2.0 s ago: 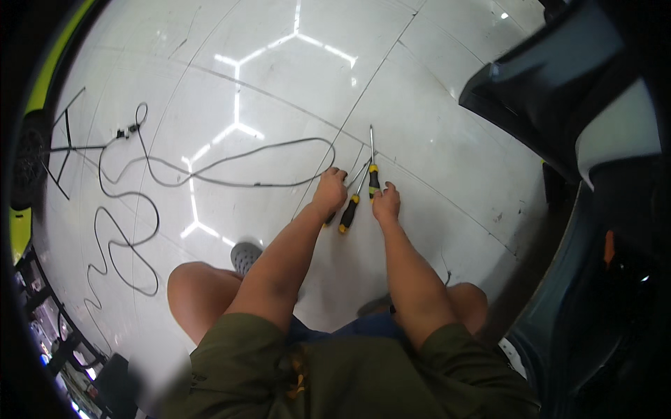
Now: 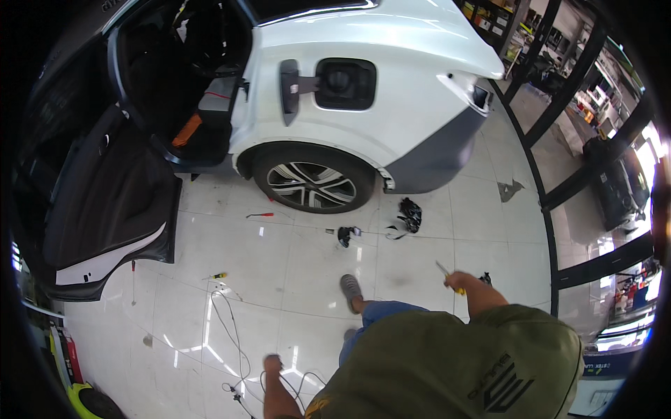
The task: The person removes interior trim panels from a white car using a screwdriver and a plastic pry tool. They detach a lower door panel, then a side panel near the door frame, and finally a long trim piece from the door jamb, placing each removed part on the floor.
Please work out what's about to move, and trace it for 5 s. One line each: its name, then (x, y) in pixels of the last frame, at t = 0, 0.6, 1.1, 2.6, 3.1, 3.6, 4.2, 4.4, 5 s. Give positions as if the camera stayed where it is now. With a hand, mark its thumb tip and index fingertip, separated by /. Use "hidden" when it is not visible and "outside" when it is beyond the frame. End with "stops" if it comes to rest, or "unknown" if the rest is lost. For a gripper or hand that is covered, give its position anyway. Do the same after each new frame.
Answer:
pair of yellow-black screwdrivers: (453, 281) (523, 307) (546, 267) hidden (454, 37) (407, 20) (354, 8) (336, 5) (307, 6)
left hand: (279, 361)/(278, 360) (413, 273)/(408, 276) (478, 195)/(473, 197) (451, 66)/(449, 68) (424, 50)/(423, 53) (383, 37)/(382, 40) (361, 39)/(362, 40) (340, 30)/(341, 32) (359, 24)/(361, 26)
right hand: (444, 288)/(448, 289) (513, 309)/(514, 315) (536, 271)/(536, 277) (506, 96)/(505, 98) (453, 37)/(453, 37) (426, 34)/(427, 36) (352, 9)/(352, 10) (335, 7)/(335, 8) (306, 10)/(305, 11)

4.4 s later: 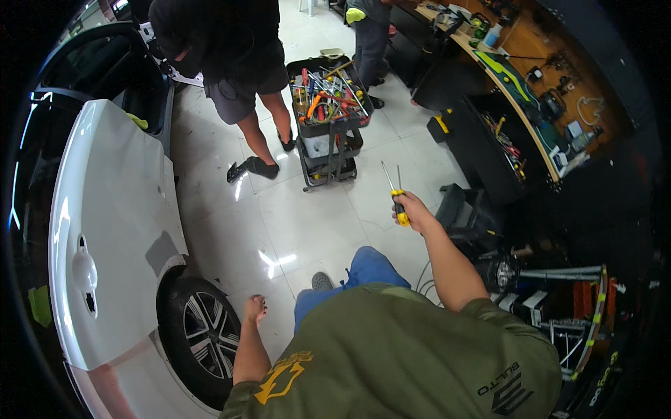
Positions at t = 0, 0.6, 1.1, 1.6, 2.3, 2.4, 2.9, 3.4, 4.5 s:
pair of yellow-black screwdrivers: (398, 201) (346, 98) hidden hidden hidden hidden hidden hidden hidden
left hand: (261, 298)/(264, 298) (318, 340)/(319, 341) (370, 373)/(368, 371) (407, 408)/(407, 406) outside outside outside outside outside
right hand: (396, 199)/(396, 199) (343, 105)/(344, 103) (336, 272)/(333, 266) (370, 352)/(365, 345) outside outside outside outside unknown

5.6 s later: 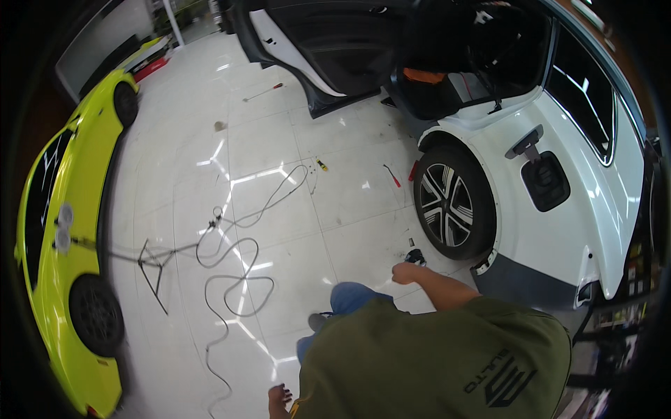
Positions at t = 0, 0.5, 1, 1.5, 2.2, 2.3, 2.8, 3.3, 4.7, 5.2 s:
orange plastic pry tool: hidden hidden hidden hidden (408, 37) (408, 37) (408, 37) (408, 37) (277, 62) (291, 109)
left hand: (283, 384)/(285, 386) (204, 242)/(206, 247) (189, 212)/(189, 215) (174, 92)/(175, 95) (238, 79)/(237, 81) (263, 61)/(262, 64) (286, 43)/(284, 44) (309, 26)/(307, 29) (301, 68)/(299, 74) (321, 108)/(318, 119)
right hand: (396, 278)/(401, 278) (323, 200)/(331, 205) (253, 129)/(258, 131) (226, 74)/(228, 77) (306, 60)/(309, 65) (320, 48)/(323, 51) (384, 32)/(387, 34) (401, 37)/(404, 39) (275, 65)/(279, 69) (286, 111)/(292, 114)

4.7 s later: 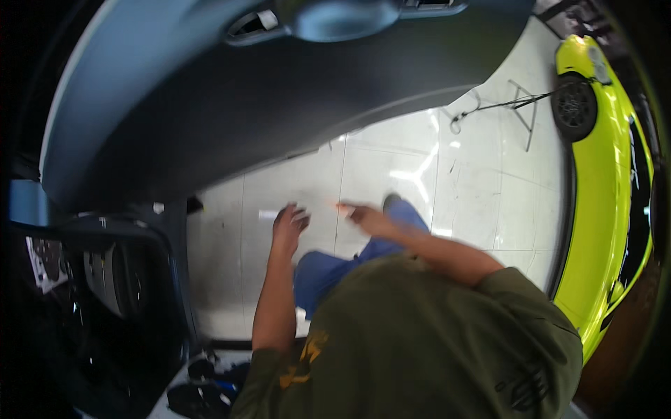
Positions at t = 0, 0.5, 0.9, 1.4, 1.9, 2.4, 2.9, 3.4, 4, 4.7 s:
orange plastic pry tool: (342, 207) (335, 162) (317, 155) (317, 152) (317, 152) (316, 149) (318, 154) (321, 152) stops
left hand: (288, 204)/(297, 203) (282, 176)/(293, 170) (281, 156)/(290, 142) (289, 149)/(293, 141) (295, 160)/(298, 158) (309, 162)/(306, 152) (255, 179)/(249, 171) (182, 198)/(181, 198) (178, 198)/(181, 196) (197, 195)/(201, 191)
right hand: (347, 215)/(339, 202) (342, 169)/(335, 157) (325, 167)/(321, 154) (325, 165)/(322, 151) (326, 162)/(324, 151) (322, 157)/(320, 151) (327, 162)/(321, 150) (324, 155)/(322, 146) (327, 157)/(325, 145) (328, 159)/(324, 148)

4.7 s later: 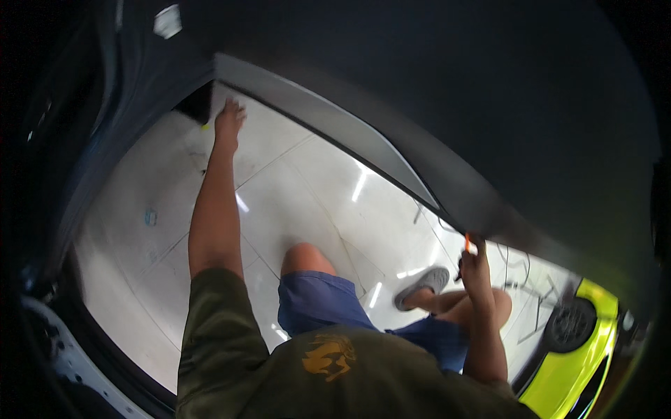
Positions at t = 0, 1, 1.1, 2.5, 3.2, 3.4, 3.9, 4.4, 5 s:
orange plastic pry tool: (467, 245) (453, 222) (449, 219) (463, 205) (439, 185) (439, 185) (442, 190) (440, 179) (428, 182)
left hand: (226, 99)/(235, 101) (408, 195)/(410, 196) (411, 199)/(411, 198) (418, 193)/(424, 191) (424, 205)/(406, 195) (402, 200)/(399, 195) (398, 172)/(408, 171) (390, 184)/(402, 181) (395, 192)/(396, 184)
right hand: (466, 253)/(471, 236) (454, 229)/(443, 239) (450, 226)/(436, 235) (466, 215)/(452, 215) (436, 194)/(428, 193) (434, 193)/(425, 192) (442, 198)/(431, 196) (443, 189)/(432, 191) (431, 193)/(423, 196)

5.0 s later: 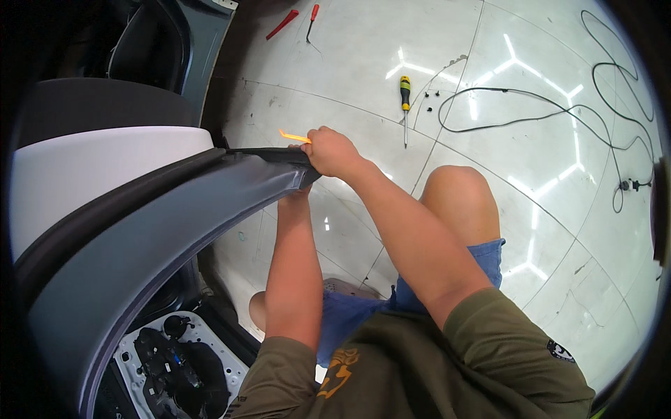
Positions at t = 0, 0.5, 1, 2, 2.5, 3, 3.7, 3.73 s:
orange plastic pry tool: (296, 137) (296, 127) (298, 143) (269, 130) (331, 135) (185, 226) (150, 226) (146, 224)
left hand: (295, 160)/(302, 148) (283, 158)/(294, 144) (286, 153)/(294, 145) (193, 189)/(175, 176) (213, 212)/(211, 192) (113, 335)/(105, 335) (43, 295)/(37, 292) (42, 293)/(36, 290)
right hand: (305, 146)/(315, 147) (306, 140)/(316, 138) (318, 157)/(324, 150) (275, 148)/(280, 144) (324, 139)/(331, 138) (187, 235)/(193, 230) (148, 234)/(154, 231) (143, 232)/(150, 229)

